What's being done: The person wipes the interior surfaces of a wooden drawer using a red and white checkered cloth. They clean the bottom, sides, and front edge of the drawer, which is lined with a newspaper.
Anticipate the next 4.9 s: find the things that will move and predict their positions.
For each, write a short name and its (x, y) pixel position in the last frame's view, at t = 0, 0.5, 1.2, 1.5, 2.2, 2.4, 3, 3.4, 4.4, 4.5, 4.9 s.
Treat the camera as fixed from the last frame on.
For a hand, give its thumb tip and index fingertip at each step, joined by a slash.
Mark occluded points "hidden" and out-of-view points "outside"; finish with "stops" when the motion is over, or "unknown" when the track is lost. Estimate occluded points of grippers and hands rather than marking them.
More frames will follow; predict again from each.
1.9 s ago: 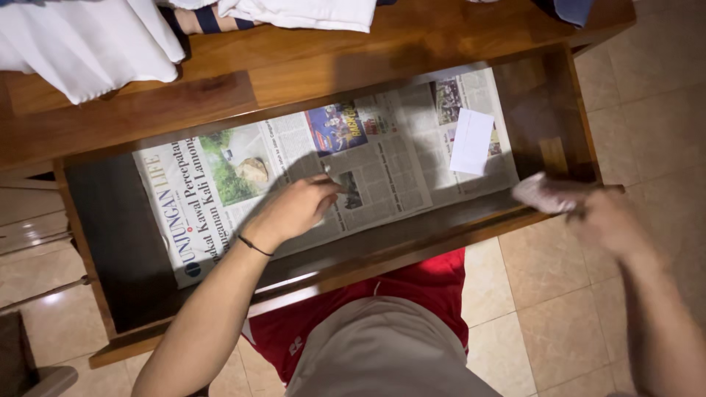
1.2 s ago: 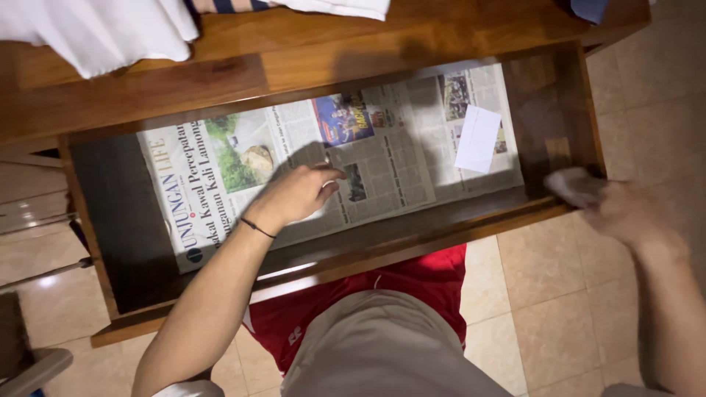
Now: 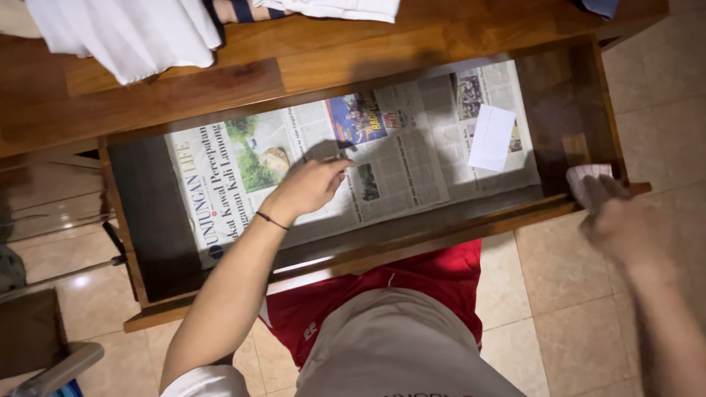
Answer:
red and white checkered cloth: (588, 182) (500, 210) (349, 124) (351, 142) (361, 160) (349, 146) (358, 151) (360, 157) (360, 137) (357, 137) (340, 224)
left hand: (342, 176)/(354, 163) (332, 178)/(351, 159) (327, 142)/(332, 116) (331, 139)/(348, 127) (340, 158)/(345, 136) (326, 140)/(327, 125) (327, 145)/(325, 126) (336, 153)/(338, 130) (331, 138)/(319, 117) (325, 137)/(315, 115) (253, 90)/(245, 74)
right hand: (587, 220)/(584, 187) (503, 240)/(501, 195) (372, 123)/(340, 117) (372, 137)/(349, 126) (371, 159)/(340, 142) (365, 160)/(341, 129) (379, 148)/(367, 149) (379, 152)/(337, 130) (378, 141)/(351, 112) (377, 138)/(353, 110) (350, 215)/(336, 218)

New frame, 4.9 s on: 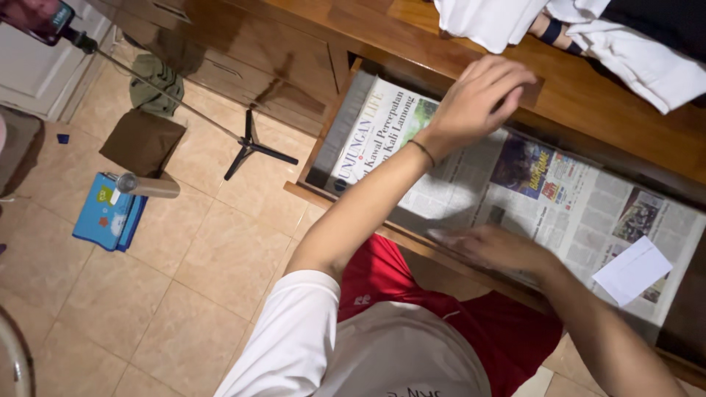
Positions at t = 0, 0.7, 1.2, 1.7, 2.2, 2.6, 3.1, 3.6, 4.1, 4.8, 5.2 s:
red and white checkered cloth: (450, 239) (449, 262) (455, 271) (464, 262) (459, 258) (473, 242) (464, 271) (471, 259) (453, 258) (471, 261) (468, 263)
left hand: (518, 92)/(526, 76) (492, 104)/(501, 88) (494, 111)/(503, 100) (495, 107)/(506, 94) (497, 116)/(509, 96) (505, 111)/(496, 83) (481, 101)/(473, 67) (487, 110)/(486, 79) (484, 111)/(481, 78) (486, 111)/(484, 79) (486, 112)/(489, 79)
right hand: (469, 239)/(448, 232) (467, 268)/(442, 255) (473, 276)/(447, 261) (469, 266)/(453, 257) (470, 266)/(446, 248) (478, 247)/(463, 233) (476, 274)/(444, 259) (473, 263)/(453, 256) (476, 266)/(449, 248) (473, 267)/(453, 252) (466, 260)/(452, 256)

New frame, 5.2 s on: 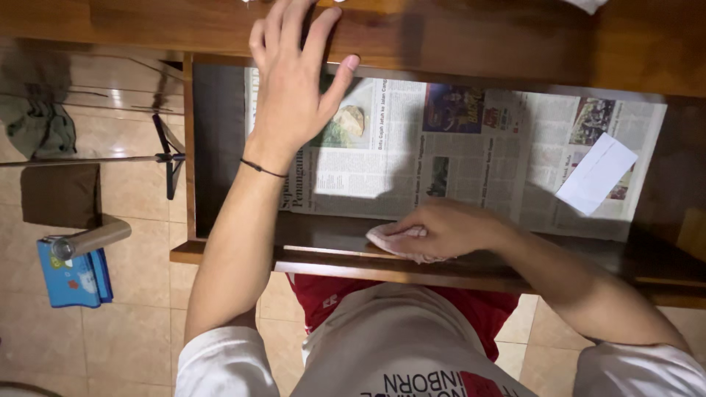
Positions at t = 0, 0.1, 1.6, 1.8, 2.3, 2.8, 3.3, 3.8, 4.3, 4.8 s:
red and white checkered cloth: (402, 243) (402, 242) (385, 253) (369, 252) (388, 253) (392, 249) (408, 244) (416, 232) stops
left hand: (350, 62)/(334, 11) (354, 58)/(333, 13) (349, 59)/(333, 7) (353, 55)/(332, 9) (346, 58)/(330, 10) (335, 41)/(321, 6) (329, 44)/(320, 12) stops
right hand: (394, 247)/(386, 235) (389, 243)/(388, 237) (408, 263)/(385, 259) (386, 267)/(366, 259) (417, 257)/(383, 254) (414, 248)/(382, 242) (409, 243)/(389, 231) (425, 228)/(412, 230) (408, 228)/(408, 230) (406, 224)/(422, 239)

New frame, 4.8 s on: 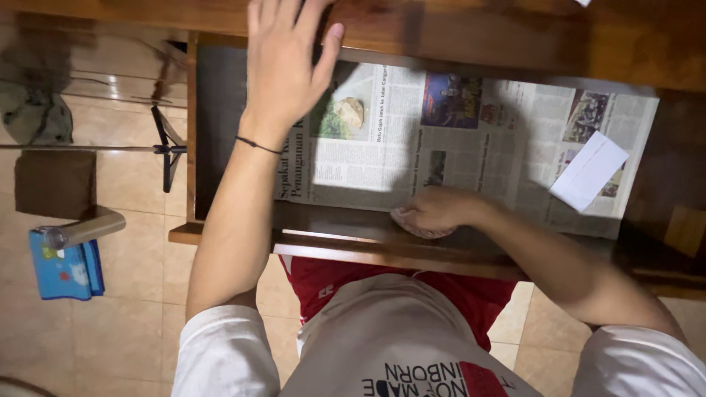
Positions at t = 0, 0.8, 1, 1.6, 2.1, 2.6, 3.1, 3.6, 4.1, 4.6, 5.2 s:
red and white checkered cloth: (415, 224) (517, 243) (527, 244) (407, 225) (494, 198) (489, 156) (432, 202) (444, 210) (435, 200) (479, 232) (475, 213)
left hand: (331, 27)/(326, 1) (334, 27)/outside (329, 22)/outside (334, 15)/outside (473, 204)/(486, 157) (508, 161)/(527, 112) (425, 218)/(446, 203) (442, 213)/(438, 209) (432, 201)/(440, 198) (456, 231)/(479, 229) (484, 222)/(476, 212)
right hand: (406, 216)/(421, 231) (532, 248)/(513, 249) (562, 251)/(535, 239) (427, 240)/(418, 230) (533, 205)/(499, 171) (504, 211)/(492, 189) (591, 210)/(585, 211) (600, 211)/(583, 215) (599, 211)/(579, 217) (597, 212)/(582, 218) (595, 201)/(585, 205)

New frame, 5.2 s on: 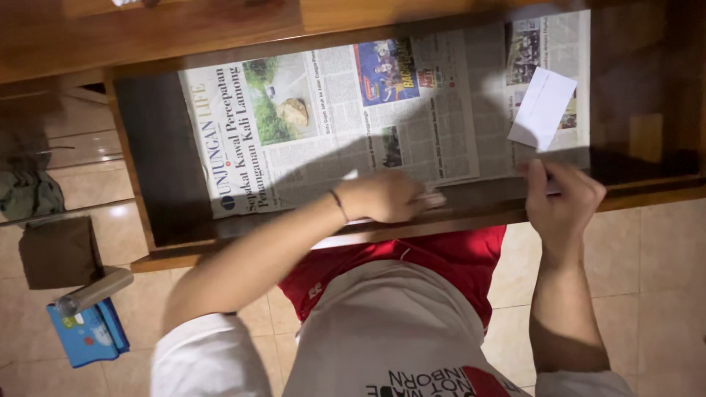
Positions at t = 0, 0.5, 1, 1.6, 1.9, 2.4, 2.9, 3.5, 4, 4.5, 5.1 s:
red and white checkered cloth: (428, 200) (429, 180) (475, 171) outside (704, 151) (686, 104) (693, 119) (675, 144) (585, 81) (582, 89) hidden
left hand: (435, 207)/(432, 199) (422, 198)/(444, 168) (477, 172)/(489, 151) outside (683, 168)/outside (652, 133)/outside (656, 137)/outside (623, 148)/(696, 154) (590, 78)/(585, 71) (594, 76)/(587, 72) (596, 89)/(626, 48)
right hand: (534, 159)/(528, 166) (519, 162)/(524, 147) (621, 190)/(594, 195) (627, 226)/(594, 218) (609, 228)/(584, 223) (614, 227)/(585, 225) (609, 214)/(607, 234) (611, 210)/(616, 238) (610, 208)/(613, 235) (603, 203)/(608, 228) (611, 204)/(613, 231)

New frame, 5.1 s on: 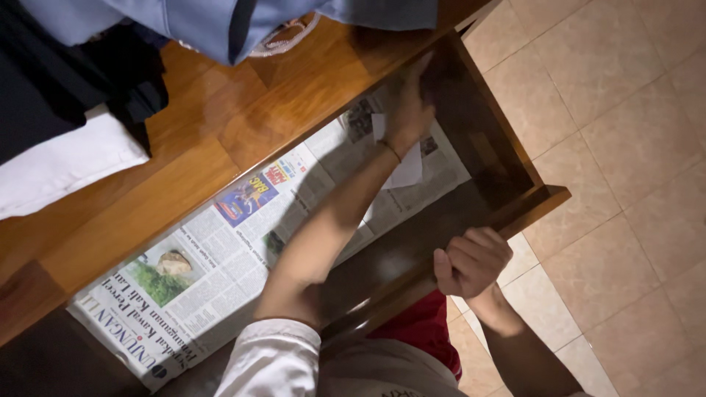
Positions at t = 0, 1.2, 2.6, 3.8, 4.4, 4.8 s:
red and white checkered cloth: hidden (452, 102) (467, 196) (438, 61) (517, 153) (329, 197)
left hand: (425, 96)/(425, 55) (462, 115)/(437, 81) (454, 214)/(474, 188) (451, 75)/(426, 34) (499, 175)/(532, 164) (313, 226)/(314, 172)
right hand: (442, 244)/(459, 263) (438, 245)/(452, 264) (452, 245)/(451, 258) (449, 242)/(452, 257) (443, 227)/(453, 246) (398, 199)/(400, 206)

